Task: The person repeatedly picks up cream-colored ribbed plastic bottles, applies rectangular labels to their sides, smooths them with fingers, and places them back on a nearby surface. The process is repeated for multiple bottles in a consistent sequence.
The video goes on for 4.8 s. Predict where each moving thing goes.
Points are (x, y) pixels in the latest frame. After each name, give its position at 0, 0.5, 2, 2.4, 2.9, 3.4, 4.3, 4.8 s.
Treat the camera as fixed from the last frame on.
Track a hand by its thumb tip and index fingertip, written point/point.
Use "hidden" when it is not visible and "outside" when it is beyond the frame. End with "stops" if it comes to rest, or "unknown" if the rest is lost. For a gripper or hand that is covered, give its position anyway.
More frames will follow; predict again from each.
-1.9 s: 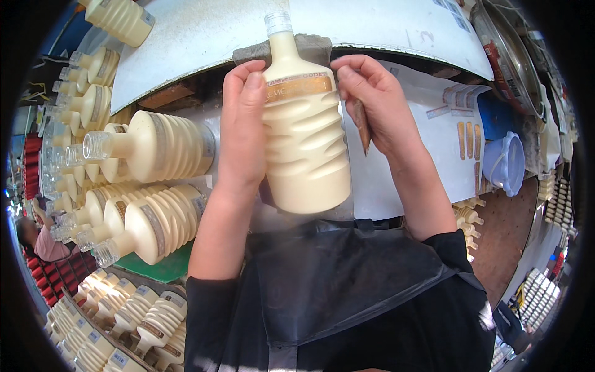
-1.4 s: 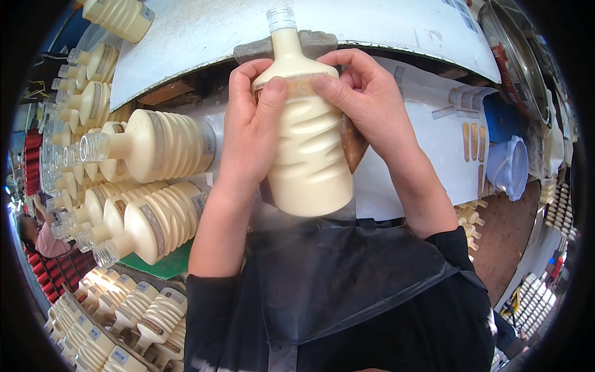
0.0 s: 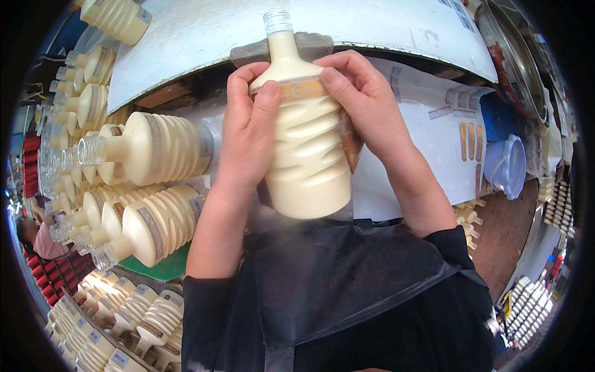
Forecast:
brown flat scraper: (351, 143) (357, 72) (354, 139) (363, 140) (361, 140) (365, 141) (324, 91) (358, 88)
left hand: (270, 80)/(269, 67) (274, 78)/(268, 66) (254, 83)/(280, 73) (273, 103)/(278, 75) (302, 111)/(279, 78) (236, 85)/(272, 75) (232, 82)/(274, 70) (233, 81)/(278, 70)
right hand: (327, 67)/(314, 70) (356, 79)/(355, 56) (322, 75)/(316, 72) (338, 78)/(327, 72) (335, 80)/(325, 72) (342, 73)/(321, 72) (335, 86)/(332, 67) (349, 87)/(356, 63)

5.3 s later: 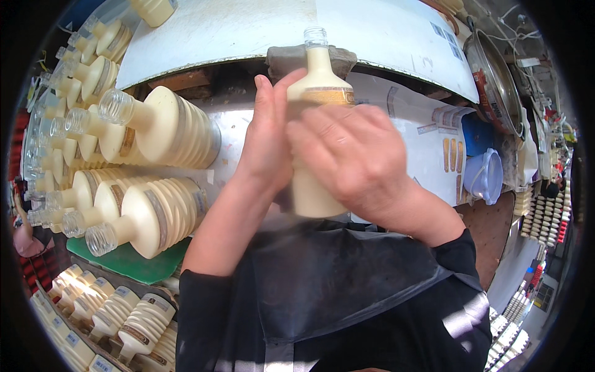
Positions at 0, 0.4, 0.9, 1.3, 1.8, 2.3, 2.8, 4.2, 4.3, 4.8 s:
brown flat scraper: (303, 113) (333, 90) (359, 71) (360, 72) (291, 46) (343, 63) (352, 68) (420, 55) (433, 70) (445, 98)
blue barcode label: (455, 52) (455, 52) (455, 52) (455, 52) (455, 52) (455, 52) (455, 52) (455, 52) (456, 50) (442, 56)
left hand: (252, 75)/(308, 73) (254, 76)/(307, 71) (288, 86)/(303, 78) (316, 136)/(292, 102) (335, 135)/(289, 98) (322, 134)/(297, 101) (318, 148)/(281, 85) (305, 146)/(263, 92) (307, 147)/(264, 92) (314, 146)/(263, 94)
right hand: (323, 142)/(304, 116) (322, 104)/(311, 81) (361, 70)/(369, 49) (362, 74)/(370, 52) (309, 66)/(305, 37) (347, 65)/(351, 40) (361, 72)/(369, 51) (430, 52)/(426, 45) (445, 54)/(442, 54) (451, 69)/(444, 61)

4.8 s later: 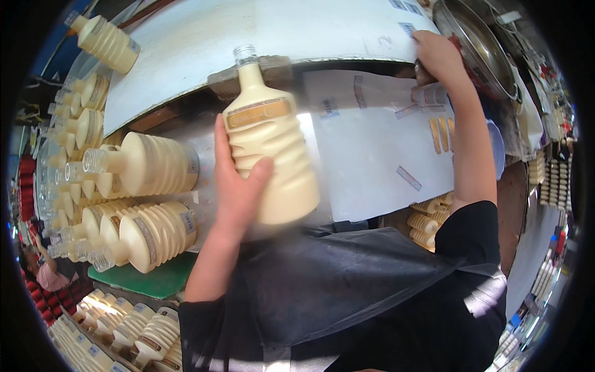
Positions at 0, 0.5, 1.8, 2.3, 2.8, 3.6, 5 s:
cream ribbed bottle: (270, 151) (266, 149) (264, 147) (255, 143) (277, 160) (269, 167) (270, 149)
brown flat scraper: (423, 74) (393, 156) (406, 168) (416, 191) (425, 216) (347, 258) (337, 217)
label strip with gold emblem: (433, 109) hidden (403, 115) (425, 161) (408, 175) (295, 220) (282, 188)
narrow grey label strip: (407, 112) (390, 121) (377, 138) stops
blue barcode label: (408, 30) (398, 45) stops
left hand: (269, 158)/(220, 117) (251, 155)/(217, 116) (246, 149)/(215, 116) (223, 145)/(212, 121) (285, 208)/(276, 191) (294, 226)/(294, 219) (260, 191)/(244, 171)
right hand: (422, 41)/(413, 35) (401, 122)/(399, 110) (417, 143)/(404, 121) (425, 200)/(428, 181) (420, 183)/(419, 183) (316, 225)/(308, 199) (303, 178)/(306, 157)

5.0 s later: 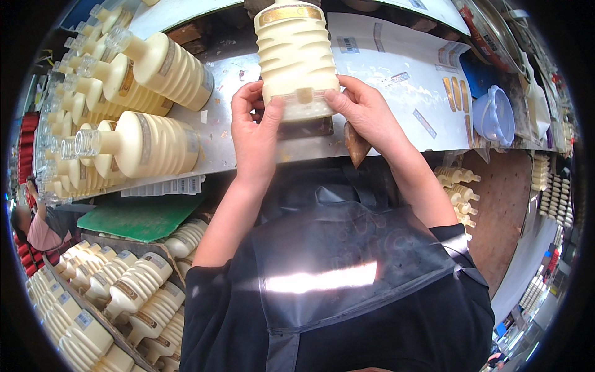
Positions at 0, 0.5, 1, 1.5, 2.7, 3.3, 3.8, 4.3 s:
brown flat scraper: (356, 144) (362, 146) (356, 147) (354, 146) (361, 147) (355, 148) (354, 148) (380, 134)
label strip with gold emblem: (303, 96) (304, 95) (304, 96) (305, 96) (305, 98) (305, 97) (306, 97) (325, 92)
left hand: (280, 96)/(264, 82) (275, 97)/(263, 83) (281, 98)/(262, 83) (288, 96)/(262, 82) (270, 100)/(260, 80) (279, 101)/(261, 80) (280, 103)/(261, 79) (307, 119)/(269, 77)
right hand: (325, 94)/(326, 84) (333, 91)/(325, 80) (325, 94)/(323, 82) (321, 96)/(323, 85) (333, 90)/(327, 77) (326, 96)/(326, 80) (331, 92)/(328, 79) (362, 77)/(341, 89)

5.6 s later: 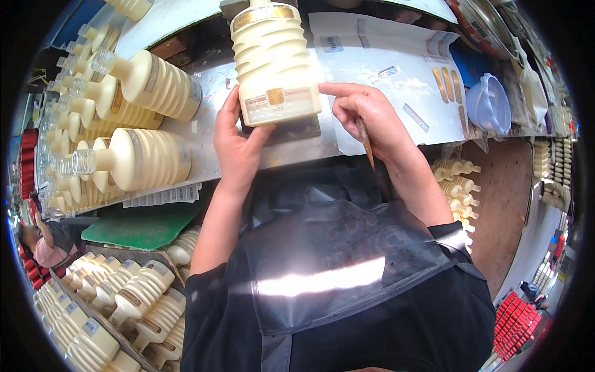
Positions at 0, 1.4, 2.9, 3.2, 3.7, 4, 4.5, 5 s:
brown flat scraper: (365, 142) (345, 120) (328, 82) (310, 103) (302, 102) (298, 105) (295, 100) (300, 103)
label strip with gold emblem: (275, 97) (287, 101) (289, 100) (282, 102) (296, 99) (309, 93) hidden hidden
left hand: (274, 120)/(240, 87) (279, 112)/(237, 83) (248, 97)/(243, 77) (249, 105)/(242, 82) (284, 123)/(248, 91) (295, 121)/(256, 88) (299, 121)/(258, 87) (290, 125)/(253, 91)
right hand: (344, 105)/(319, 91) (329, 73)/(320, 72) (326, 80)/(334, 55) (321, 95)/(322, 73) (316, 115)/(306, 111) (320, 124)/(310, 114) (317, 109)/(301, 93) (311, 107)/(310, 87)

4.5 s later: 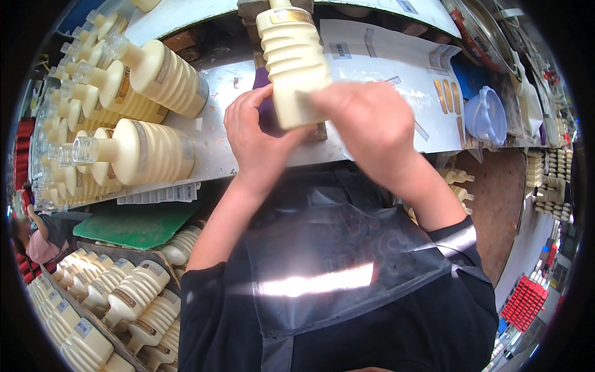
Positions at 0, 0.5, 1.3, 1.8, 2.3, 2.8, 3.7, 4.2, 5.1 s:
brown flat scraper: (311, 102) (315, 105) (337, 119) (326, 123) (336, 111) (340, 83) (336, 107) (334, 119) (350, 141)
label strip with gold emblem: hidden hidden (299, 105) (295, 105) (294, 104) (295, 103) (319, 99) (299, 104) hidden
left hand: (308, 124)/(271, 88) (299, 128)/(264, 91) (268, 100)/(255, 81) (267, 100)/(254, 80) (252, 103)/(251, 82) (258, 111)/(253, 85) (296, 118)/(266, 81) (290, 126)/(257, 90) (290, 121)/(261, 75)
right hand: (331, 113)/(319, 96) (325, 110)/(326, 91) (342, 107)/(344, 97) (334, 113)/(337, 98) (343, 105)/(346, 90) (341, 88)/(348, 74) (309, 151)/(301, 134) (336, 105)/(333, 101) (332, 87)/(320, 83)

